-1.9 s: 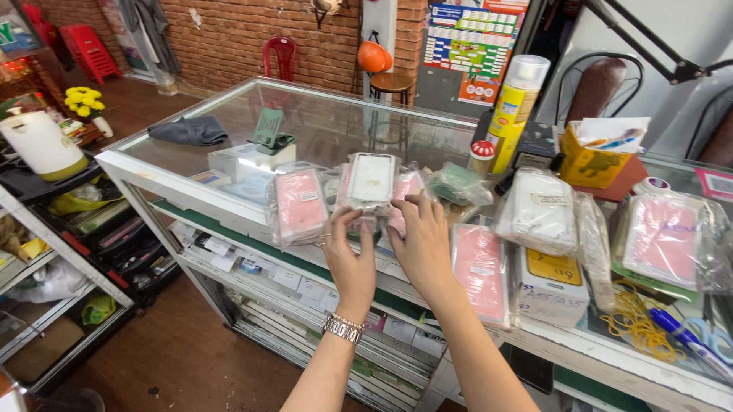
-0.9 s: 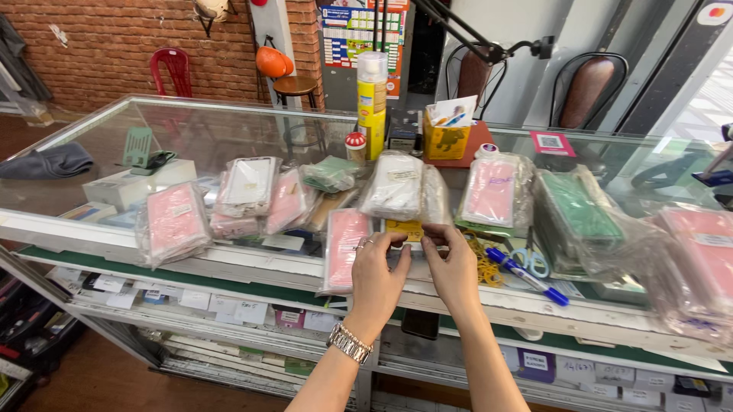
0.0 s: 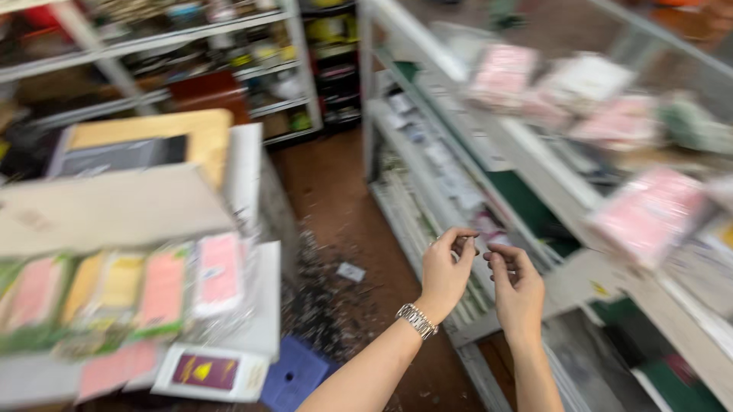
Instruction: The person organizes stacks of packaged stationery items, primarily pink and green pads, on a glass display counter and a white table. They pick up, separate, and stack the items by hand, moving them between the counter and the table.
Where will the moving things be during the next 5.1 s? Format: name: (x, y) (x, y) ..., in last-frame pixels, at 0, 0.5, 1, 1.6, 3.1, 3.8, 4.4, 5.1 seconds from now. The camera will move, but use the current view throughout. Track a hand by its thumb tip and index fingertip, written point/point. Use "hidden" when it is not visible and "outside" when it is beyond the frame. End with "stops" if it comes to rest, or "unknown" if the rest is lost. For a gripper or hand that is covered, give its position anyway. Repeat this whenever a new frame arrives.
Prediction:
clear plastic bag of pink packs: (220, 272) (220, 272) (220, 272) (237, 262) (175, 262) (185, 268) (212, 261) (217, 276)
pink pack with white border: hidden hidden hidden hidden hidden (202, 283) (267, 306) (211, 277)
left hand: (472, 241)/(474, 236) (255, 241)/(259, 238) (197, 288)/(200, 285) (212, 289)/(222, 282) (135, 255)/(154, 248) (80, 269)/(122, 250) (157, 257)/(181, 249) (169, 262)/(187, 256)
right hand: (495, 257)/(492, 249) (310, 253)/(307, 249) (255, 274)/(260, 269) (243, 277)/(261, 271) (193, 287)/(208, 273) (211, 295)/(220, 291) (275, 315)/(295, 307) (211, 305)/(229, 290)

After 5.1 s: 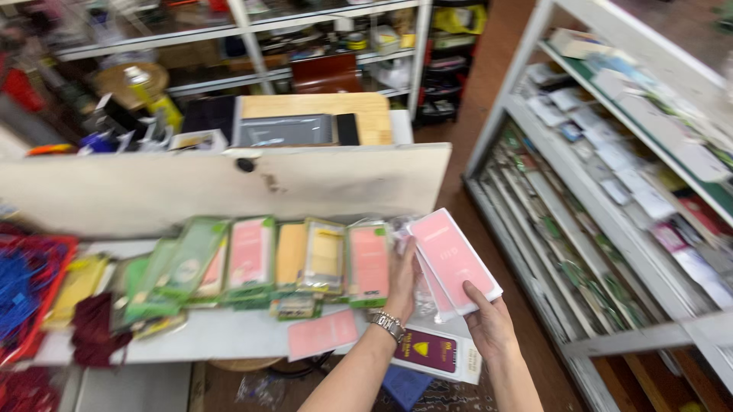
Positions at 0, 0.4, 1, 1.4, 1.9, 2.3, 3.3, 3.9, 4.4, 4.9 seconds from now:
clear plastic bag of pink packs: (410, 257) (436, 251) stops
pink pack with white border: (455, 259) (384, 277) (325, 304) (239, 304) (208, 338) (226, 308) (393, 294) (362, 291) (364, 286) (331, 241)
clear box with green trim: (151, 280) (151, 280) (151, 280) (151, 280) (175, 267) (148, 255) (333, 247) (338, 236) (324, 238) (337, 240)
left hand: (410, 239)/(404, 235) (378, 264)/(372, 251) (288, 275)/(292, 265) (190, 275)/(192, 266) (162, 279)/(152, 285) (131, 281)/(140, 279) (332, 277)/(328, 270) (348, 261)/(341, 256) (336, 269)/(335, 262) (351, 274)/(350, 265)
right hand: (468, 286)/(467, 273) (400, 285)/(401, 269) (329, 304)/(328, 287) (238, 302)/(246, 287) (204, 329)/(217, 319) (222, 306)/(241, 294) (394, 293)/(398, 282) (363, 288)/(383, 256) (357, 273)/(364, 248) (394, 256)/(404, 245)

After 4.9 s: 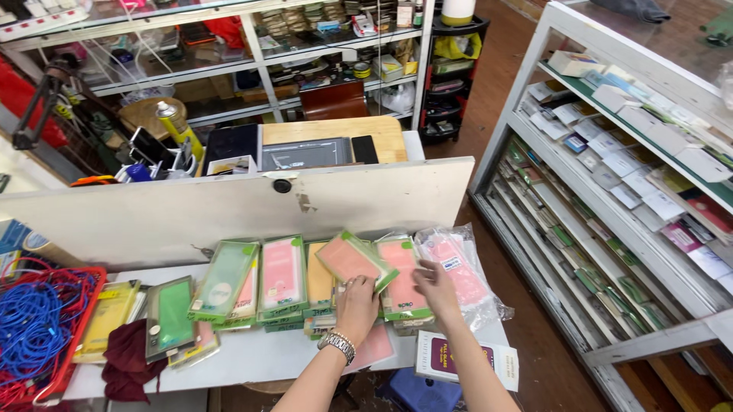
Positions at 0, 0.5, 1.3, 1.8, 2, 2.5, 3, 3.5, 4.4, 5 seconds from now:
clear plastic bag of pink packs: (457, 269) (449, 274) (447, 275) (430, 268) (424, 273) (422, 271) (431, 267) (413, 253) (438, 268) (446, 280)
pink pack with white border: hidden hidden hidden hidden hidden hidden (450, 284) (460, 279) (474, 296) (426, 325)
left hand: (374, 295)/(372, 287) (429, 299)/(422, 290) (426, 272)/(432, 271) (418, 275)/(416, 270) (418, 287)/(411, 274) (406, 277)/(401, 264) (415, 269)/(404, 254) (405, 261)/(395, 246) (424, 279)/(403, 259) (369, 308)/(370, 290)
right hand: (415, 275)/(423, 263) (471, 298)/(489, 298) (493, 284)/(482, 279) (481, 307)/(480, 293) (461, 299)/(467, 291) (472, 294)/(472, 290) (483, 294)/(486, 287) (499, 286)/(494, 286) (488, 322)/(492, 301) (437, 335)/(443, 312)

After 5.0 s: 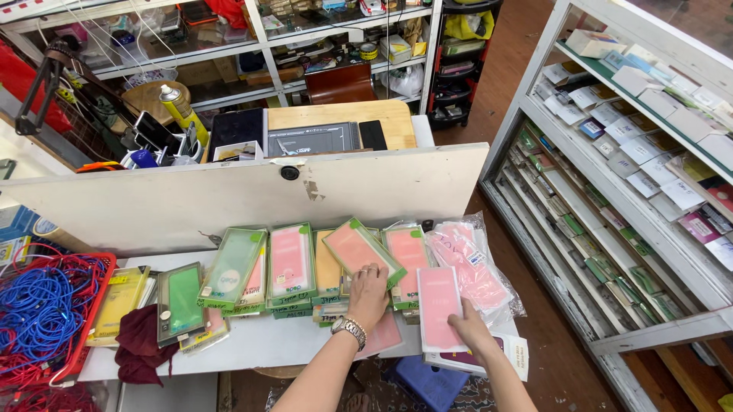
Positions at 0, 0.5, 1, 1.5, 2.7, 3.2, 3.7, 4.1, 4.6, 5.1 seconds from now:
pink pack with white border: (440, 309) (405, 288) (399, 297) (388, 274) hidden hidden hidden hidden hidden hidden
clear box with green trim: (362, 254) (356, 241) (358, 257) (367, 254) (359, 235) (377, 228) (371, 258) (312, 279) (259, 279) (256, 280)
left hand: (384, 291)/(384, 273) (372, 259)/(365, 256) (378, 294)/(375, 284) (378, 279)/(377, 273) (333, 226)/(338, 224) (350, 228)/(352, 222) (318, 272)/(319, 266) (284, 285)/(288, 279) (143, 314)/(156, 306) (192, 292)/(212, 287)
right hand: (450, 319)/(456, 297) (416, 304)/(429, 267) (403, 287)/(399, 262) (393, 277)/(395, 269) (376, 218)/(369, 212) (403, 210)/(394, 215) (388, 255)/(388, 250) (330, 271)/(326, 271) (269, 278)/(270, 279) (266, 281)/(268, 278)

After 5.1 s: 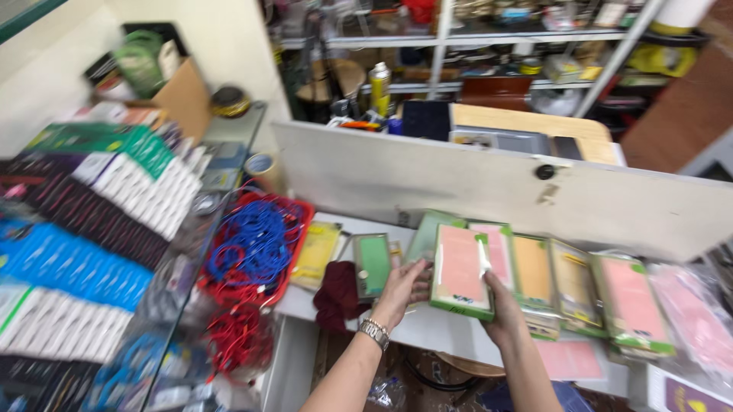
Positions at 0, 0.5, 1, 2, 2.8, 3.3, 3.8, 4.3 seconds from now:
clear box with green trim: (462, 270) (642, 336) outside outside outside (699, 239) (703, 232) (708, 224)
left hand: (421, 264)/(429, 265) (616, 329)/(603, 316) outside outside outside (689, 240)/(675, 237) (690, 238)/(679, 231) (708, 242)/(705, 236)
right hand: (488, 275)/(478, 272) (688, 360)/(649, 349) outside outside outside (697, 257)/(691, 256) (703, 248)/(707, 251) (710, 242)/(712, 238)

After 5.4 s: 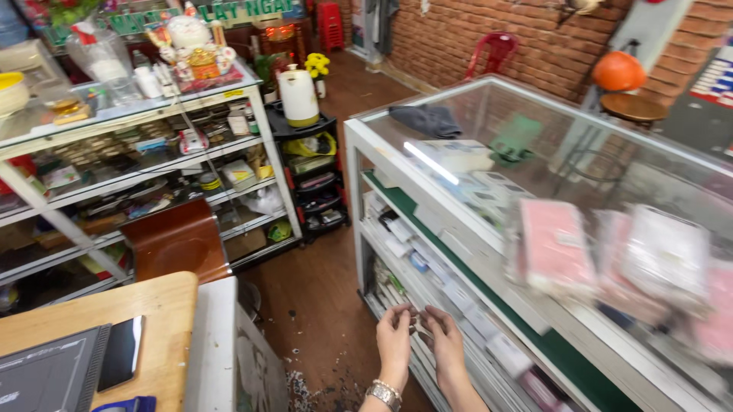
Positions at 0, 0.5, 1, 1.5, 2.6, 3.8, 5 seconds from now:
left hand: (405, 311)/(411, 307) outside outside outside outside outside outside
right hand: (431, 319)/(427, 309) outside outside outside unknown

